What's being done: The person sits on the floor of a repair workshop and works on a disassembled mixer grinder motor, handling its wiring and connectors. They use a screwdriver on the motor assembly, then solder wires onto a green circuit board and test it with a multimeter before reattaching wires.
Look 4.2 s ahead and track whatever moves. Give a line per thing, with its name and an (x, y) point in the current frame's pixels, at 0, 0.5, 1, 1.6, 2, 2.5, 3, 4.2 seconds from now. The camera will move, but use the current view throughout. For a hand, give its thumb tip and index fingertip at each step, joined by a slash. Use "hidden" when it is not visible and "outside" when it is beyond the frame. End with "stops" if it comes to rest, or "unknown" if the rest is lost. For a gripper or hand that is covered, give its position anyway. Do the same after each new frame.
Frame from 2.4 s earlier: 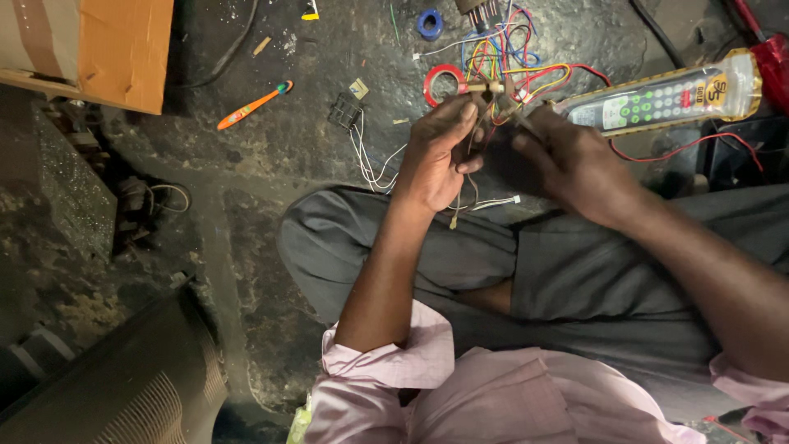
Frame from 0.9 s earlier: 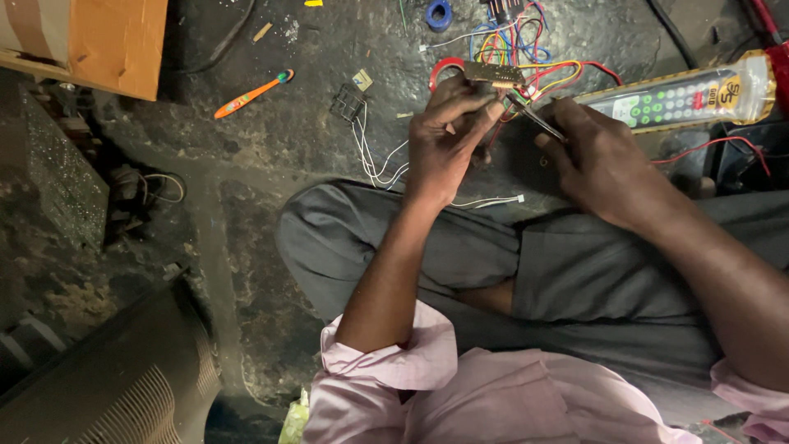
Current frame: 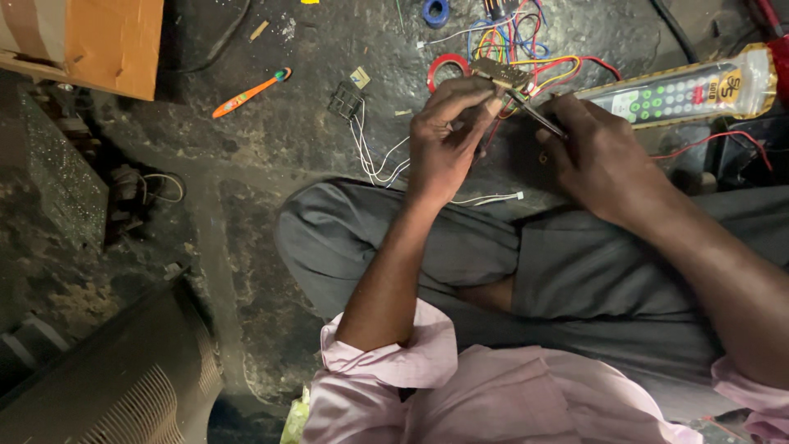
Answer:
metal wire cutter: (542, 120) (544, 121) (541, 122) (533, 117) (531, 126) (533, 126) (531, 123) (531, 137)
left hand: (494, 109)/(493, 96) (499, 105)/(495, 92) (495, 101)/(490, 88) (492, 106)/(490, 90) (484, 102)/(478, 88) (489, 104)/(483, 90) stops
right hand: (543, 136)/(551, 115) (541, 135)/(553, 117) (530, 138)/(551, 126) (547, 159)/(551, 128) (536, 146)/(531, 114) (530, 141)/(539, 122) (522, 145)/(533, 127) (531, 162)/(538, 140)

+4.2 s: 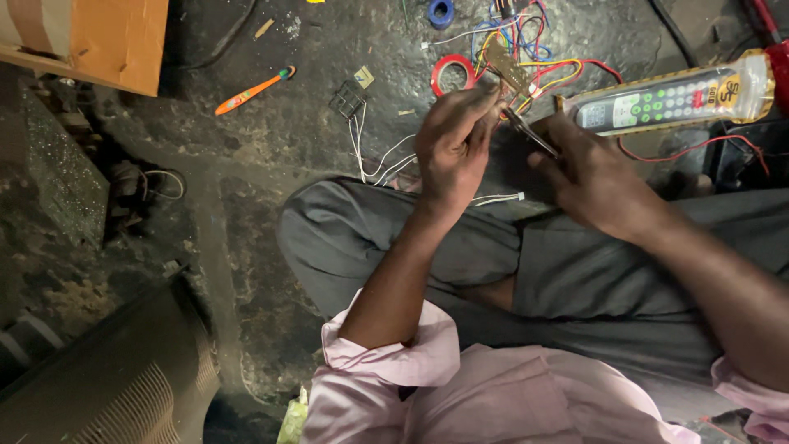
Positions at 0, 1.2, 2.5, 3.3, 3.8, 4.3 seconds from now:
right hand: (535, 162)/(541, 139) (531, 144)/(548, 139) (530, 149)/(534, 127) (526, 150)/(540, 143) (531, 164)/(541, 139) (534, 156)/(534, 124)

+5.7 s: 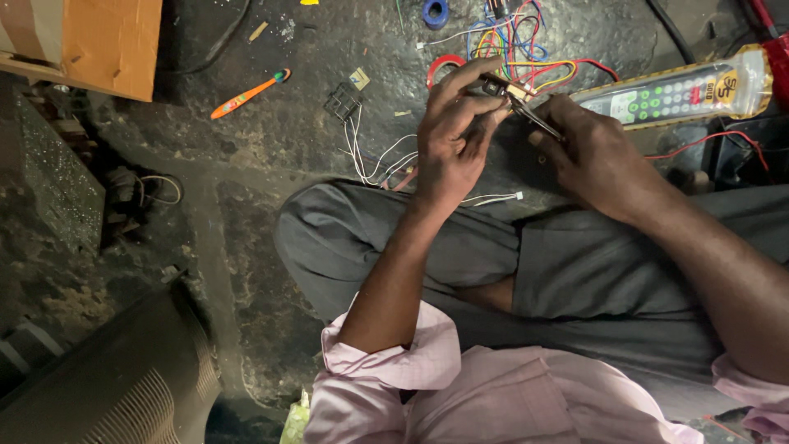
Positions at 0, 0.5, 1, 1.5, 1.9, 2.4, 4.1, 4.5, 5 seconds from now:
small green circuit board: (508, 86) (509, 86) (520, 100) (544, 88) (566, 110) (560, 119) (432, 98) (444, 93) (446, 104)
metal wire cutter: (540, 122) (537, 121) (583, 73) (616, 49) (646, 42) (629, 53) hidden (605, 24) (605, 24)
short dark wire with connector: hidden hidden hidden hidden (159, 203) hidden hidden hidden (252, 304)
left hand: (507, 109)/(501, 99) (498, 107)/(495, 98) (499, 111)/(495, 99) (440, 113)/(440, 102) outside (254, 320)/(200, 320) (417, 104)/(422, 76) (453, 104)/(443, 81) (427, 106)/(430, 93)
right hand: (535, 139)/(550, 126) (533, 141)/(550, 128) (545, 123)/(566, 97) (569, 107)/(581, 103) (586, 121)/(605, 122) (575, 132)/(591, 120) outside outside outside

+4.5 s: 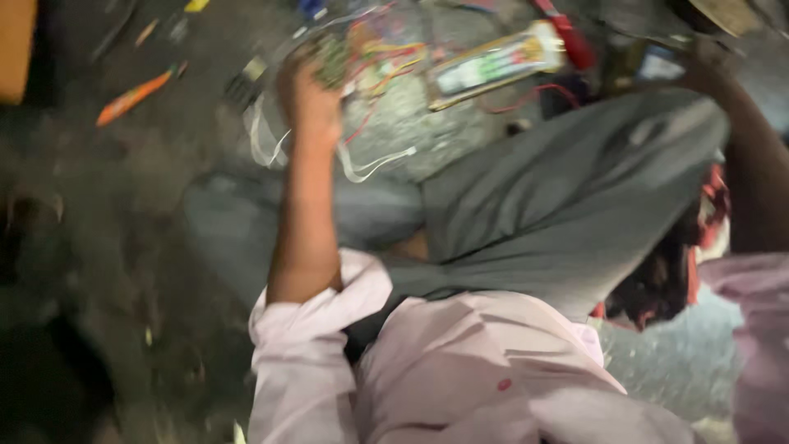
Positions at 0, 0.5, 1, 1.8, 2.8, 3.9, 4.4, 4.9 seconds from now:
small green circuit board: (329, 60) (329, 59) (318, 69) (485, 147) (321, 64) hidden hidden hidden
analog multimeter in yellow case: (651, 64) hidden hidden hidden (418, 14) hidden hidden hidden
red test probe with lead: hidden hidden hidden (629, 159) (419, 217) (417, 212) (453, 157) (399, 158)
remote control in plastic wrapper: (496, 64) (496, 64) (496, 64) (448, 92) stops
left hand: (338, 70)/(326, 50) (314, 62)/(314, 52) (291, 57)/(305, 59) (477, 142)/(493, 121) (308, 63)/(306, 40) (293, 70)/(302, 82) unknown
right hand: (705, 232)/(717, 235) (728, 241)/(750, 240) (729, 289)/(758, 289) (661, 246)/(705, 223) (399, 43)/outside (422, 180)/(411, 169) (464, 185)/(474, 175) (407, 145)/(419, 126)

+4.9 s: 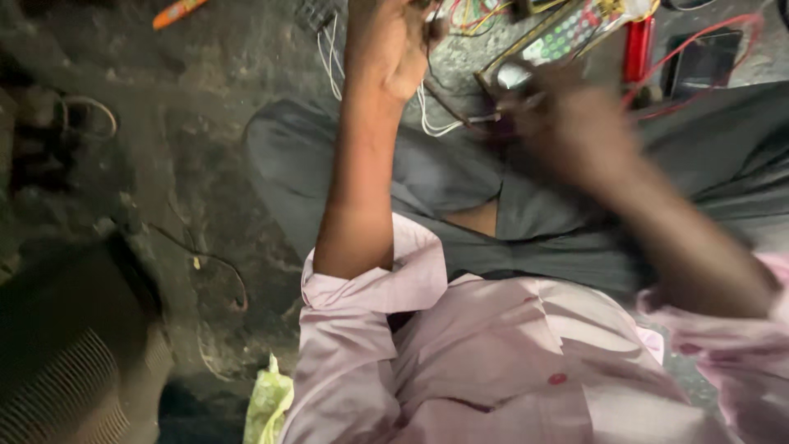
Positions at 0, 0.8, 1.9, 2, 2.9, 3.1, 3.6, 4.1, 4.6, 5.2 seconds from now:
red test probe with lead: (493, 120) (466, 112) stops
black test probe with lead: hidden hidden outside outside outside outside outside outside outside (558, 1)
left hand: outside outside outside outside outside (529, 3)/outside outside outside outside (535, 6)/outside
right hand: (515, 108)/(532, 85) outside outside outside outside outside outside outside outside (558, 3)/outside

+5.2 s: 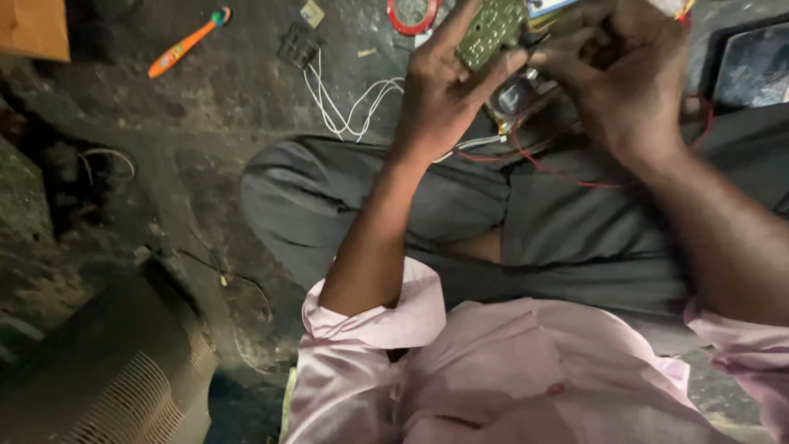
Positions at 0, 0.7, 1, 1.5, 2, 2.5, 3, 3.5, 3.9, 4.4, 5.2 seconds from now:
small green circuit board: (491, 31) (419, 22) (418, 19) (458, 15) (474, 14) (475, 20) (476, 19) (464, 9) outside outside (482, 0)
red test probe with lead: (471, 157) (438, 151) (485, 164) (530, 4) (526, 25) (519, 33) (523, 31) (521, 42) (546, 47) (531, 49) (537, 41)
black test probe with lead: (542, 52) hidden hidden hidden hidden hidden hidden (492, 59) (483, 51) (486, 51) (501, 48)
left hand: (515, 62)/outside (446, 28)/outside (444, 36)/outside (479, 39)/outside (491, 44)/outside (494, 51)/outside (499, 46)/outside (485, 42)/outside (453, 37)/outside (456, 35)/outside (485, 44)/outside
right hand: (543, 54)/(566, 37) (435, 155)/(440, 139) (487, 179)/(488, 160) (555, 42)/(543, 7) (530, 44)/(523, 17) (521, 54)/(514, 25) (520, 49)/(516, 22) (508, 49)/(519, 43) (528, 53)/(536, 55) (513, 61)/(518, 43) (519, 54)/(530, 45)

